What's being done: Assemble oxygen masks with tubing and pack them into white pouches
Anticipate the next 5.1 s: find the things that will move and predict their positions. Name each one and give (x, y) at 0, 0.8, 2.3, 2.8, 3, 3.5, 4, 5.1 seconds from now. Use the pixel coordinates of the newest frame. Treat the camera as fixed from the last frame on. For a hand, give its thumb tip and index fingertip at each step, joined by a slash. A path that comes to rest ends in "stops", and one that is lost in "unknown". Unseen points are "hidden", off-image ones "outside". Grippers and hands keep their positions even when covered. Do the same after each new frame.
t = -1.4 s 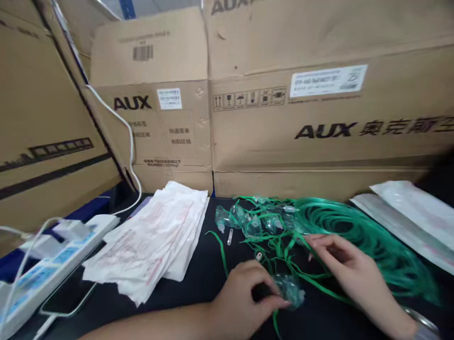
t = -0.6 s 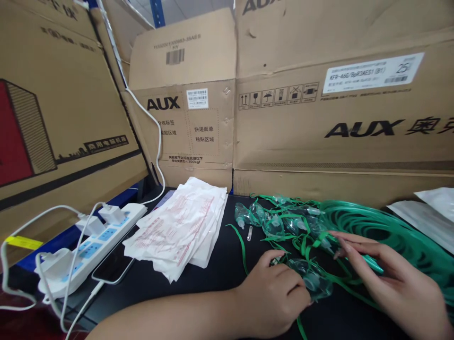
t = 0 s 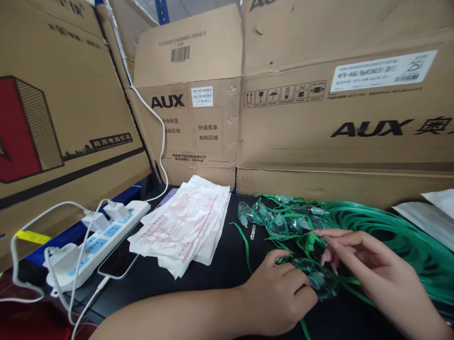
clear oxygen mask with green strap: (316, 278) (311, 276) (320, 287) (312, 279) (307, 266) (315, 283) (307, 279) (300, 261)
left hand: (306, 294)/(305, 297) (308, 292)/(315, 299) (308, 301)/(317, 310) (307, 298)/(309, 298) (299, 274)/(304, 256) (304, 260)/(313, 281) (306, 269)/(300, 261) (290, 251)/(290, 255)
right hand: (331, 242)/(331, 251) (341, 232)/(330, 229) (332, 240)/(325, 237) (332, 240)/(322, 234) (326, 244)/(317, 245) (331, 266)/(314, 258) (340, 278)/(311, 260) (331, 262)/(336, 274)

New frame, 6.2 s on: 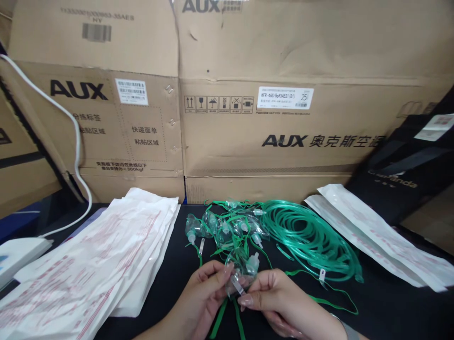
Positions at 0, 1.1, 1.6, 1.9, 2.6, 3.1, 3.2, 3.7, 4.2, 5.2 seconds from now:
metal nose clip: (238, 284) (237, 286) (236, 290) (237, 285) (244, 286) (247, 289) (247, 289) (246, 290) (243, 289) (249, 296)
left hand: (232, 269)/(231, 275) (243, 293)/(238, 270) (234, 276)/(231, 269) (230, 274)/(228, 264) (237, 283)/(237, 272) (243, 291)/(243, 282) (244, 289)/(243, 281) (243, 286)/(238, 281) (240, 282)/(235, 281) (247, 294)/(245, 295)
right hand: (239, 296)/(251, 305) (239, 294)/(253, 302) (239, 296)/(252, 296) (253, 280)/(249, 280) (259, 280)/(265, 284) (257, 280)/(265, 286) (259, 279)/(267, 285) (257, 274)/(260, 290) (249, 285)/(254, 294) (254, 287)/(253, 299)

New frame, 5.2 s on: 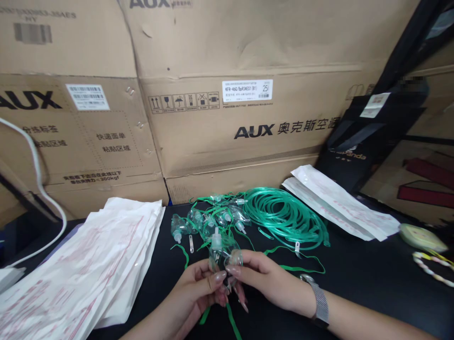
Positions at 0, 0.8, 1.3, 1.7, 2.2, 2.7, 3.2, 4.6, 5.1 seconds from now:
clear oxygen mask with green strap: (223, 259) (227, 261) (231, 261) (230, 262) (231, 262) (229, 261) (213, 258) (217, 254) (210, 249)
metal nose clip: (227, 277) (230, 282) (232, 282) (233, 281) (234, 284) (233, 281) (212, 272) (218, 272) (211, 258)
left hand: (226, 275)/(225, 277) (230, 279)/(223, 280) (233, 278)/(232, 286) (233, 273)/(227, 280) (232, 277)/(233, 288) (228, 272)/(224, 288) (224, 267)/(213, 277) (228, 279)/(221, 269) (202, 249)/(208, 248)
right hand: (229, 267)/(232, 279) (233, 259)/(236, 285) (231, 267)/(237, 284) (232, 264)/(241, 282) (232, 265)/(235, 284) (234, 253)/(237, 277) (229, 252)/(221, 260) (232, 247)/(232, 257) (230, 256)/(235, 264)

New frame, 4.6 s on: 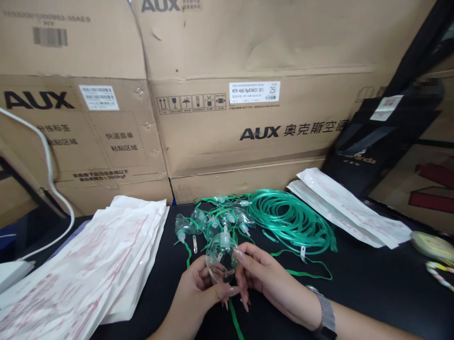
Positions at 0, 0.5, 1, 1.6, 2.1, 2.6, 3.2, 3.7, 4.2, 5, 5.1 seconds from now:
clear oxygen mask with green strap: (222, 256) (215, 250) (215, 252) (226, 263) (229, 276) (229, 278) (229, 278) stops
metal nose clip: (223, 274) (216, 260) (216, 260) (222, 275) hidden hidden hidden hidden hidden hidden hidden
left hand: (233, 282)/(225, 271) (207, 250)/(212, 249) (206, 249)/(212, 248) (219, 259)/(224, 251) (228, 276)/(232, 260) (226, 276)/(234, 265) (225, 278)/(235, 267) stops
right hand: (237, 249)/(237, 260) (235, 258)/(239, 267) outside (309, 185)/(307, 190) (239, 278)/(238, 291) (241, 284)/(240, 299) (241, 280)/(237, 286) stops

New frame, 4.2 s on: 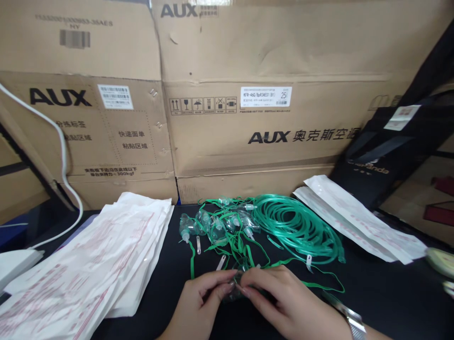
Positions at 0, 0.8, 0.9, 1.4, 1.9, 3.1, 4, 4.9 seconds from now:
clear oxygen mask with green strap: (235, 285) (234, 285) (234, 286) (233, 285) (232, 285) (235, 290) (235, 292) (247, 305)
left hand: (230, 283)/(240, 273) (229, 282)/(240, 272) (230, 282)/(241, 272) (229, 280)/(239, 272) (229, 282)/(239, 275) (238, 282)/(245, 278) (236, 283)/(244, 282) (240, 293)/(224, 249)
right hand: (247, 287)/(242, 295) (249, 286)/(241, 294) (249, 285)/(241, 293) (248, 287)/(239, 294) (249, 286)/(241, 294) (247, 284)/(241, 294) (246, 286)/(241, 297) (241, 278)/(244, 277)

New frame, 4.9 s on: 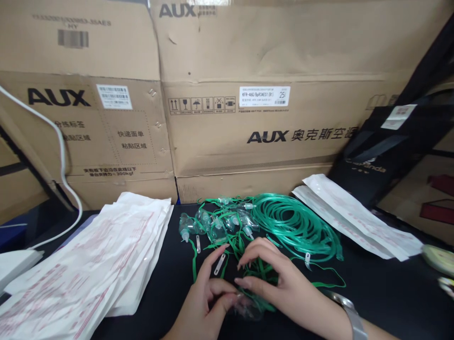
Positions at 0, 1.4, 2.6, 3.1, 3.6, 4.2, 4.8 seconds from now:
clear oxygen mask with green strap: (246, 302) (233, 263) (240, 292) (228, 278) (228, 273) (229, 266) (227, 261)
metal nose clip: hidden hidden (244, 313) (234, 289) (233, 280) (234, 277) (233, 273)
left hand: (239, 290)/(224, 247) (220, 265)/(212, 244) (231, 273)/(224, 284) (218, 260)/(219, 266) (216, 258)/(216, 258) stops
right hand: (240, 276)/(243, 275) (253, 231)/(257, 269) (305, 195)/(305, 199) (327, 188)/(323, 189) (262, 226)/(259, 242) (249, 254)/(253, 265) (236, 267)/(241, 274)

